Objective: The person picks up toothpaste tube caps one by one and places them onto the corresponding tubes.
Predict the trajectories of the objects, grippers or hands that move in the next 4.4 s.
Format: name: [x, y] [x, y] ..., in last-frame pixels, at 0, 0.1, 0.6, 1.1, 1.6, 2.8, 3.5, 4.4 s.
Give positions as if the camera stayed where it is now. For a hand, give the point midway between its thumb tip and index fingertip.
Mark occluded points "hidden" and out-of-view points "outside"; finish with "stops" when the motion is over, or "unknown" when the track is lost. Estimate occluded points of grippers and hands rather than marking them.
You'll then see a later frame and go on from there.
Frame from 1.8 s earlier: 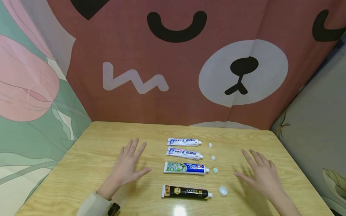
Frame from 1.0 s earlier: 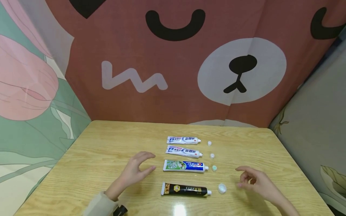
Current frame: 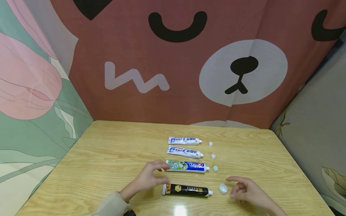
black and gold toothpaste tube: [187, 190] [187, 190] [187, 190] [187, 190] [187, 190] [187, 190] [187, 190] [188, 181]
left hand: [172, 175] [173, 175] [178, 182] [182, 185] [183, 188] [182, 192] [182, 191] [182, 183]
right hand: [231, 188] [230, 188] [226, 190] [224, 190] [223, 191] [223, 191] [225, 190] [225, 186]

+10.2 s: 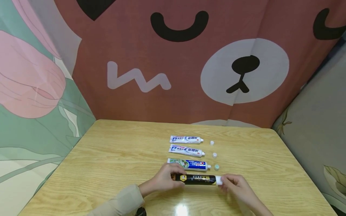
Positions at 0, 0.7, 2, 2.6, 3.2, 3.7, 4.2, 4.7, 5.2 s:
large white cap: [219, 180] [218, 181] [218, 182] [215, 185] [215, 187] stops
left hand: [187, 181] [187, 181] [188, 183] [186, 186] [186, 186] [185, 173] [185, 163] stops
right hand: [221, 181] [220, 182] [218, 184] [216, 187] [215, 190] [222, 177] [223, 167] [220, 166] [217, 167]

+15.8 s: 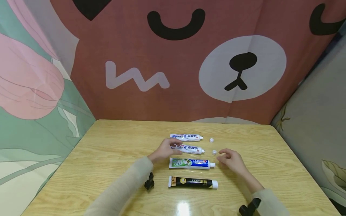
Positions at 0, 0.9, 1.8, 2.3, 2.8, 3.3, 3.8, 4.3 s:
right hand: [219, 156] [216, 153] [215, 153] [215, 154] [216, 153] [216, 152] [213, 151] [212, 151]

